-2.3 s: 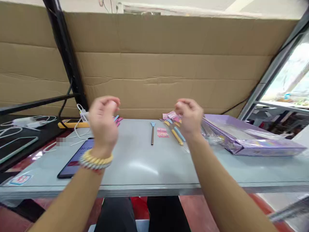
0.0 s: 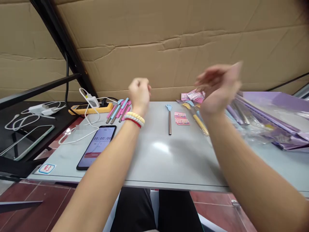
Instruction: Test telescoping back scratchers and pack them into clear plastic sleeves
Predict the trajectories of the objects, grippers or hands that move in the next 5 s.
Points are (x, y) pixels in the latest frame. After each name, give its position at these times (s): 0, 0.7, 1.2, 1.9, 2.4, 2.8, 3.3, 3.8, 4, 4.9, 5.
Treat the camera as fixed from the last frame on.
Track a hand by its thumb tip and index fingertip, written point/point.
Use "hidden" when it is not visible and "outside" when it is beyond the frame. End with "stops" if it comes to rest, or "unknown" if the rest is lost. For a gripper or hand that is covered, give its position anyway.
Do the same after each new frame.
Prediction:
telescoping back scratcher with blue claw: (170, 120) (170, 120) (170, 120) (170, 120) (155, 106) (158, 106) (161, 105) (158, 103) (159, 102) (161, 103) (161, 104)
left hand: (141, 79)/(147, 83) (160, 116)/(158, 118) (160, 116)/(159, 118) (161, 118)/(160, 122) (153, 98)/(155, 107) (154, 95)/(154, 105) (158, 95)/(154, 108) (154, 94)/(152, 106) (156, 94)/(153, 107) (158, 95)/(157, 108) (159, 97)/(158, 109)
right hand: (233, 64)/(203, 70) (176, 113)/(175, 114) (176, 115)/(176, 114) (164, 120)/(171, 123) (163, 115)/(164, 116) (165, 114)/(165, 116) (169, 112)/(168, 115) (167, 110)/(167, 113) (168, 110)/(168, 112) stops

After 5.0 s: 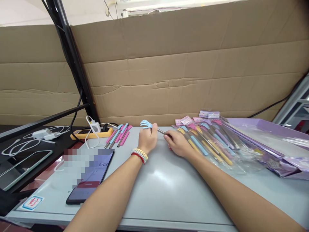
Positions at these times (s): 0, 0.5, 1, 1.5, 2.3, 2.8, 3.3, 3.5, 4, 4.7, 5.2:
telescoping back scratcher with blue claw: (157, 130) (153, 128) (147, 128) (154, 124) (172, 125) (174, 125) (175, 124) (170, 124) (160, 130) (181, 123) (179, 123)
light blue handle grip: (125, 128) (125, 128) (125, 128) (125, 128) (125, 128) (125, 128) (125, 128) (125, 128) (125, 128) (129, 125) (132, 123)
left hand: (155, 123)/(154, 134) (149, 122)/(150, 134) (124, 116)/(131, 120) (105, 119)/(110, 120) (92, 120)/(99, 119) (99, 116)/(106, 116) (110, 114)/(118, 117) (137, 114)/(144, 120) (158, 120)/(162, 129) (132, 127)/(130, 126) (133, 127)/(131, 127)
right hand: (165, 135)/(165, 138) (165, 137)/(163, 139) (166, 137)/(172, 144) (199, 124)/(205, 134) (249, 127)/(245, 125) unknown

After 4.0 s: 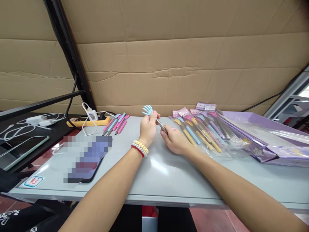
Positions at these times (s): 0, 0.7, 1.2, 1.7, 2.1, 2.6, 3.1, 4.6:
telescoping back scratcher with blue claw: (157, 120) (178, 114) (176, 114) (186, 103) (184, 116) (185, 117) (185, 118) (168, 123)
light blue handle grip: (122, 117) (127, 115) (130, 113) (158, 121) (159, 130) (159, 129) (158, 128) (145, 124)
left hand: (156, 109)/(159, 119) (129, 117)/(128, 116) (130, 117)/(128, 117) (158, 129)/(158, 125) (158, 133)/(157, 133) (165, 129)/(160, 133) (164, 128)/(163, 129) (144, 126)/(139, 126)
right hand: (162, 132)/(163, 135) (176, 123)/(184, 130) (176, 124)/(184, 131) (174, 111)/(178, 118) (172, 115)/(173, 123) (173, 115)/(174, 122) (171, 120)/(170, 123) (186, 118)/(190, 118)

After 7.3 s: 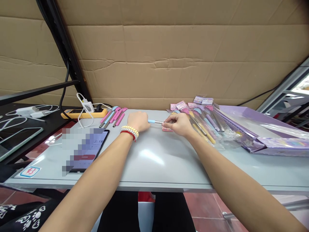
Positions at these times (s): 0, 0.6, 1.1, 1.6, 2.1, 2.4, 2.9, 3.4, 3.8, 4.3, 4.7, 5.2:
telescoping back scratcher with blue claw: (163, 122) (172, 112) (178, 115) (175, 111) (173, 112) (177, 110) (173, 114) (168, 119) (167, 121) (156, 125) (155, 121) (159, 122)
light blue handle grip: (149, 121) (159, 117) (161, 120) (164, 120) (161, 121) (168, 121) (174, 127) (172, 132) (173, 134) (162, 129) (166, 122) (161, 122)
left hand: (145, 124)/(145, 123) (161, 118)/(158, 122) (164, 121)/(162, 120) (163, 123)/(160, 127) (159, 126)/(154, 126) (130, 117)/(126, 115) (139, 123)/(133, 120) (139, 122)/(129, 120) (139, 122)/(129, 120) (148, 122)/(146, 110) (150, 122)/(147, 119) (154, 121)/(150, 112)
right hand: (162, 124)/(165, 127) (176, 110)/(176, 110) (164, 115)/(163, 120) (163, 116)/(166, 121) (165, 114)/(167, 120) (172, 108)/(173, 115) (170, 108)/(171, 118) (165, 122)/(166, 123) (164, 125)/(165, 126) (159, 131)/(157, 131) (164, 123)/(165, 127) (162, 122)/(170, 130)

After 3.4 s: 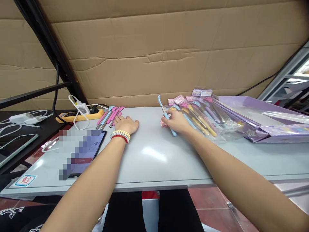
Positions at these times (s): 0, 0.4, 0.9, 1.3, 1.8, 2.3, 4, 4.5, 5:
telescoping back scratcher with blue claw: (166, 115) (165, 117) (155, 122) (153, 118) (157, 118) (145, 113) (139, 114) (148, 113) (168, 106)
light blue handle grip: (171, 128) (173, 130) (161, 125) (164, 119) (159, 119) (153, 119) (137, 134) (131, 126) (124, 119)
left hand: (137, 121)/(126, 119) (137, 120)/(127, 119) (146, 120)/(143, 107) (148, 119)/(145, 117) (152, 118)/(147, 109) (150, 110)/(151, 114) (141, 108)/(145, 113) (150, 112)/(153, 116) (149, 113)/(150, 116)
right hand: (163, 119)/(165, 119) (162, 121)/(164, 123) (157, 128)/(156, 128) (162, 120)/(164, 123) (160, 118)/(169, 126) (154, 122)/(152, 123) unknown

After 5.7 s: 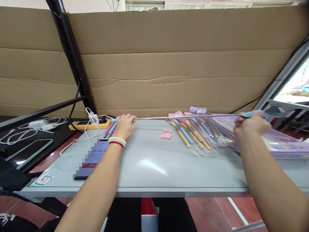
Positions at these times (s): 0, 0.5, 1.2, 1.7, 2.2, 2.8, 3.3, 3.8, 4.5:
telescoping back scratcher with blue claw: (187, 117) (164, 120) (168, 115) (171, 115) (195, 120) (152, 124) (146, 124) (146, 124) (154, 129)
light blue handle grip: (116, 120) (130, 124) (117, 119) (125, 121) (120, 120) (133, 131) hidden hidden hidden
left hand: (138, 121)/(141, 121) (150, 122)/(150, 124) (137, 117)/(138, 118) (146, 118)/(146, 121) (144, 120)/(144, 122) (154, 124)/(152, 127) (148, 124)/(146, 127) (149, 122)/(148, 127) (157, 129)/(157, 134)
right hand: (252, 101)/(231, 106) (197, 109)/(194, 118) (219, 110)/(215, 112) (219, 106)/(214, 110) (270, 105)/(242, 108) (170, 118)/(176, 124) unknown

